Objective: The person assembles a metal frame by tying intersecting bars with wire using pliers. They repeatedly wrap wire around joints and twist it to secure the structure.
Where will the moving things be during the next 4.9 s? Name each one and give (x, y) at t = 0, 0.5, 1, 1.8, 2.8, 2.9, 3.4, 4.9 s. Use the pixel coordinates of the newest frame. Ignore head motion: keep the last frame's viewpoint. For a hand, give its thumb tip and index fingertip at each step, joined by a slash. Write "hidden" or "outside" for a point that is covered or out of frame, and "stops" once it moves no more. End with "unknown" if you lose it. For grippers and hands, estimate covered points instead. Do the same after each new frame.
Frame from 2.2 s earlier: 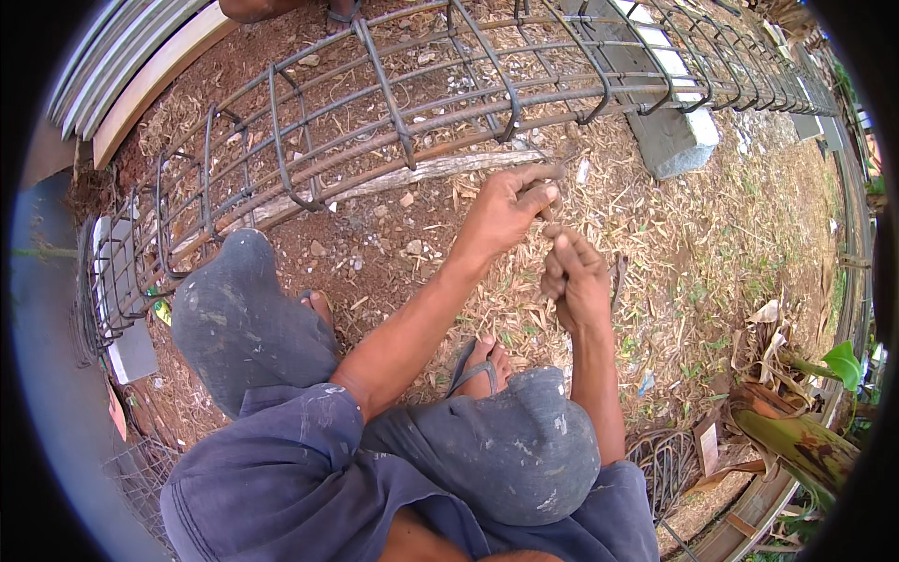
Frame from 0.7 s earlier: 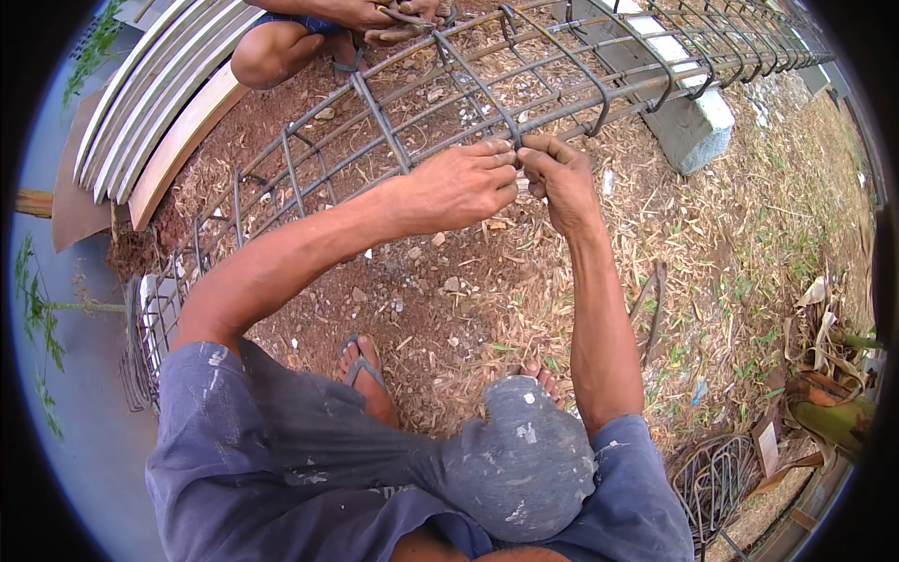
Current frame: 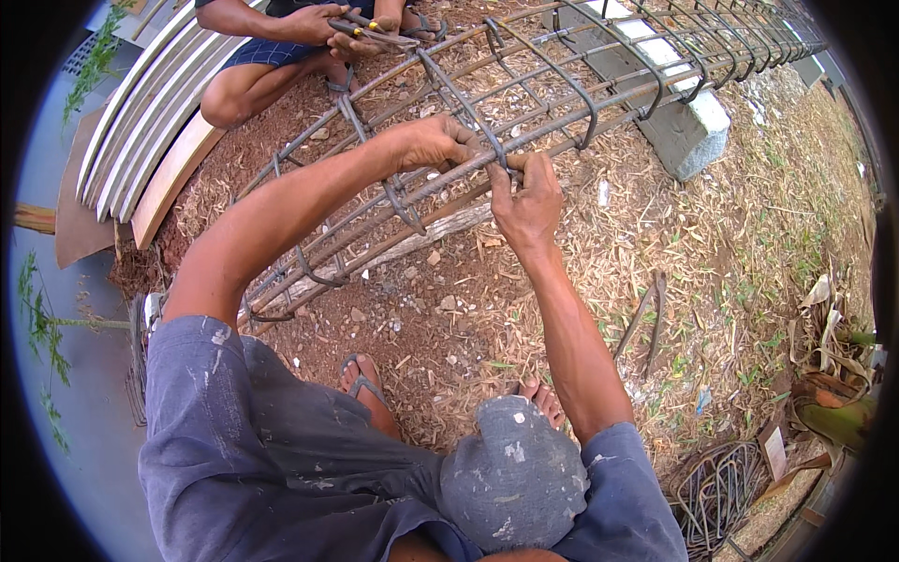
long-handled steel pliers: (649, 313) (649, 313) (649, 313) (649, 313) (652, 306) (662, 292) (574, 161) (500, 129)
thin strand of tie wire: (499, 159) (493, 151) (511, 157) (522, 135) (526, 196) (519, 178) (552, 156) (557, 152)
left hand: (478, 160)/(482, 159) (465, 144)/(465, 133) (487, 153)/(498, 147) (507, 152)/(506, 111) (518, 210)/(529, 207) (516, 187)/(544, 183) (551, 164)/(570, 154) (540, 105)/(572, 105)
right hand: (495, 166)/(508, 166) (495, 161)/(504, 166) (498, 169)/(503, 167) (533, 130)/(541, 134) (639, 345)/(676, 320) (654, 348)/(677, 329) (702, 210)/(662, 154) (654, 117)/(655, 111)

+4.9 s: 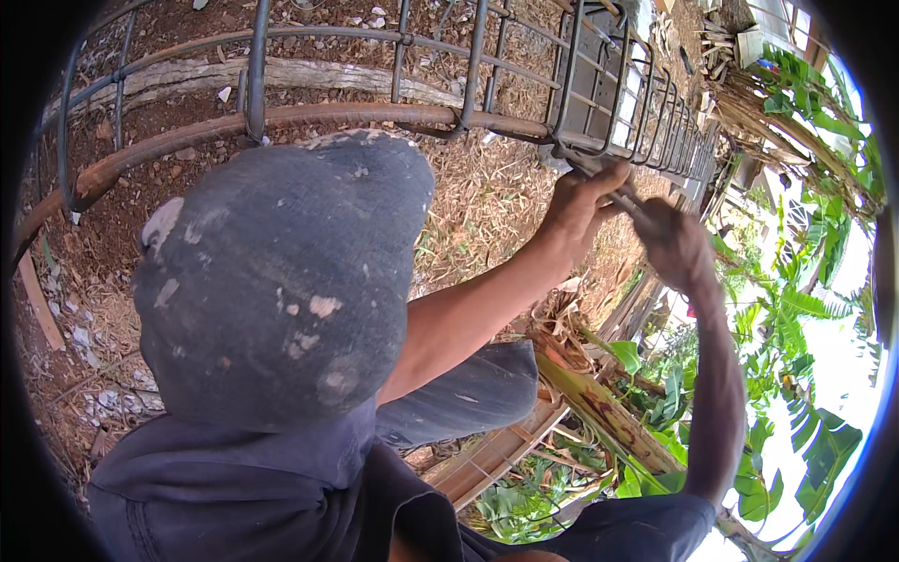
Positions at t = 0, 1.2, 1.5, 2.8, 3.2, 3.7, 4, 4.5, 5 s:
long-handled steel pliers: (622, 198) (623, 189) (573, 233) (560, 179) (474, 293) hidden hidden hidden hidden
left hand: (615, 156)/(616, 164) (615, 134)/(621, 157) (602, 177)/(586, 182) (581, 167)/(581, 186) (512, 225)/(489, 196) (477, 291)/(466, 281) (150, 300)/(142, 305) unknown
right hand: (632, 212)/(632, 204) (652, 214)/(633, 188) (565, 257)/(558, 267) (552, 255)/(563, 246) (476, 295)/(449, 286) (378, 257)/(365, 235) (256, 179)/(216, 129) (219, 109)/(235, 88) (297, 139)/(290, 96)

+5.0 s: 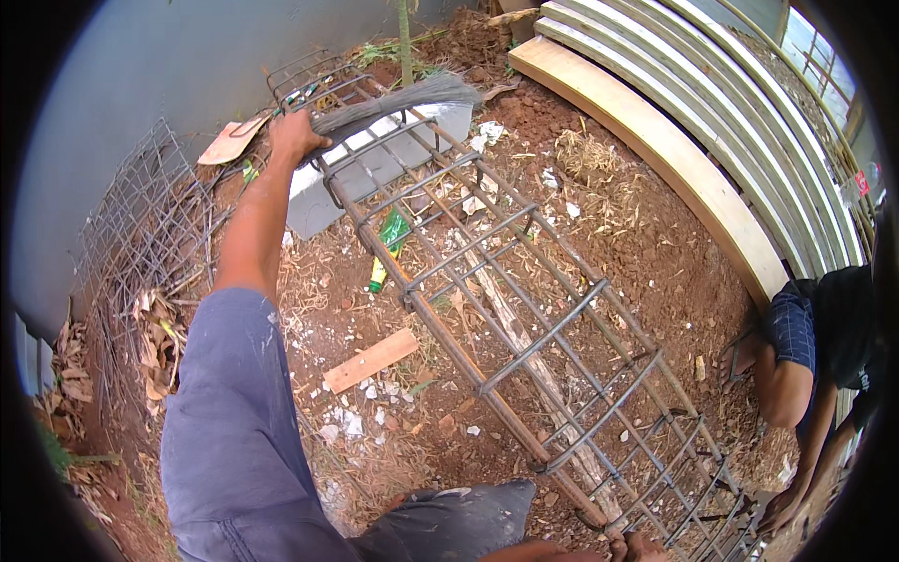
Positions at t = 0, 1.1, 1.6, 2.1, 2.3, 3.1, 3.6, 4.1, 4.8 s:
bundle of grey tie wire: (391, 103) (657, 490) (655, 493) (655, 495) (659, 496) (654, 500) (634, 467) (659, 561) hidden
thin strand of tie wire: hidden hidden hidden hidden (624, 557) outside hidden hidden hidden
left hand: (326, 134)/(309, 116) (652, 521)/(639, 515) (647, 527)/(637, 512) (640, 541)/(643, 516) (641, 544)/(643, 519) (627, 533)/(624, 535) (619, 496)/(607, 484) outside/(678, 557) unknown
right hand: (608, 550)/(621, 531) outside/(632, 553) outside/(639, 547) outside/(627, 549) (629, 561)/(625, 550) outside outside unknown

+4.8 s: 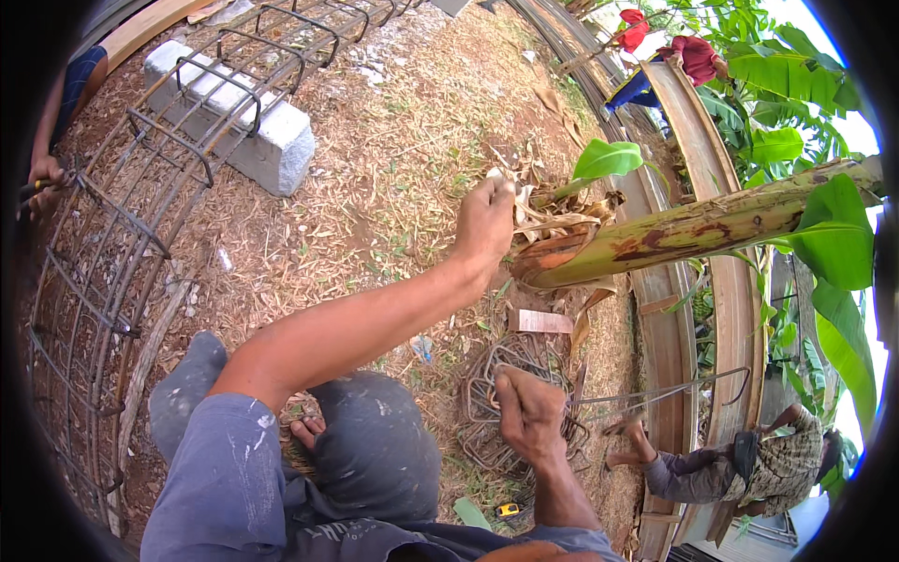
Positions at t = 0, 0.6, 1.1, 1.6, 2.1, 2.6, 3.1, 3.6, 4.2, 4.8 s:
thin strand of tie wire: (503, 302) (506, 335) (508, 358) (551, 355) (565, 326) (596, 336) (582, 405) (551, 356) (534, 341) (536, 351)
left hand: (510, 187)/(517, 210) (536, 156)/(543, 185) (512, 184)/(514, 192) (515, 212)/(517, 218) (508, 218)/(515, 219) (509, 252)/(511, 239) (451, 397)/(447, 396) (574, 314)/(572, 328) (533, 266)/(532, 266) (521, 253)/(519, 261)
right hand: (501, 380)/(496, 377) (487, 443)/(488, 450) (530, 468)/(524, 475) (582, 456)/(582, 453) (620, 470)/(616, 458) (659, 409)/(661, 409) (695, 381)/(701, 380) (501, 406)/(524, 381) (547, 393)/(533, 397) (553, 429)/(554, 422)

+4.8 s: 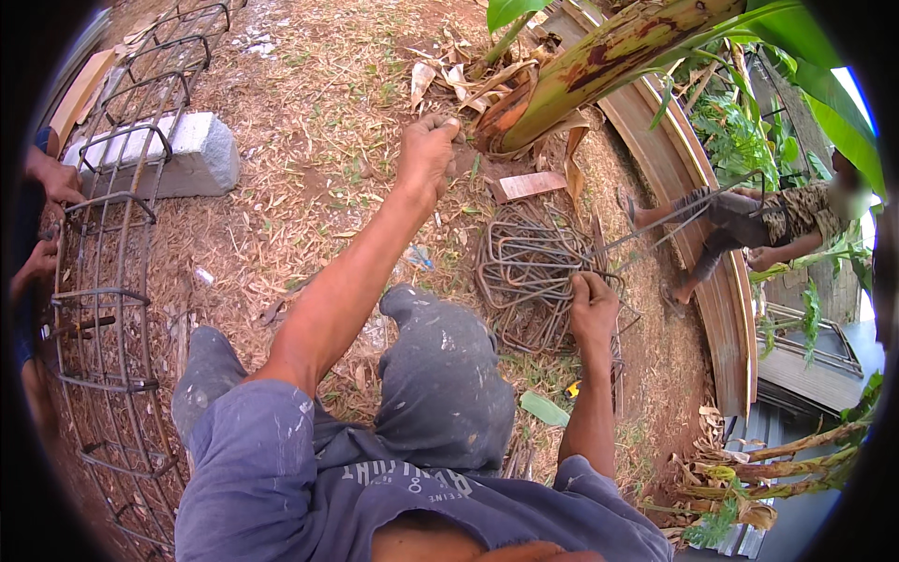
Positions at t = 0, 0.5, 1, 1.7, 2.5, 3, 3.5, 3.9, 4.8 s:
thin strand of tie wire: (514, 207) (483, 214) (463, 227) (461, 196) (438, 211) (384, 179) (325, 147) (284, 126) (120, 295)
left hand: (453, 116)/(454, 124) (412, 118)/(415, 114) (360, 95)/(366, 92) (336, 85)/(337, 86) (305, 79)/(291, 69) (415, 187)/(418, 195) (410, 88)/(461, 89) (223, 123)/(257, 110) (86, 282)/(86, 291)
right hand: (569, 282)/(568, 275) (560, 310)/(551, 309) (561, 348)/(548, 353) (580, 316)/(570, 315) (563, 338)/(563, 332) (764, 296)/(763, 285) (585, 97)/(574, 48) (325, 142)/(316, 128) (125, 294)/(124, 295)

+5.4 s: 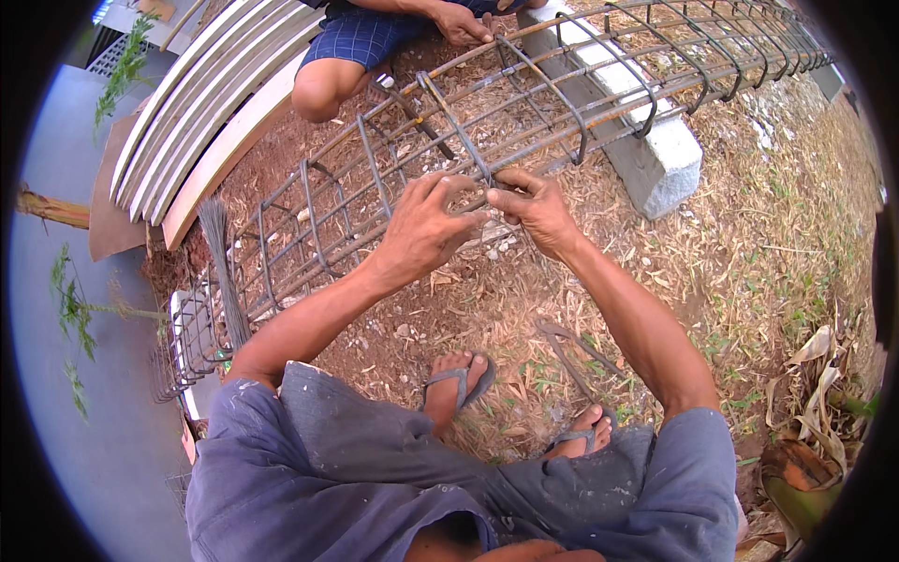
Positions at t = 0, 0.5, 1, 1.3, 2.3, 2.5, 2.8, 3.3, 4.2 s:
long-handled steel pliers: (575, 354) (575, 354) (575, 354) (575, 354) (577, 352) (601, 341) (655, 231) (557, 168) (632, 191)
thin strand of tie wire: (485, 195) (475, 181) (498, 189) (508, 206) (519, 238) (519, 222) (557, 190) (549, 177) hidden
left hand: (472, 229)/(484, 213) (461, 186)/(453, 195) (487, 183)/(483, 179) (497, 190)/(490, 179) (530, 275)/(529, 271) (529, 266)/(531, 248) (563, 236)/(574, 220) (575, 230)/(572, 214) (619, 176)/(619, 178)
right hand: (491, 188)/(487, 180) (475, 186)/(493, 188) (496, 185)/(497, 182) (514, 214)/(510, 216) (594, 381)/(585, 339) (611, 361)/(611, 343) (685, 282)/(671, 223) (634, 163)/(563, 146) (715, 466)/(718, 478)

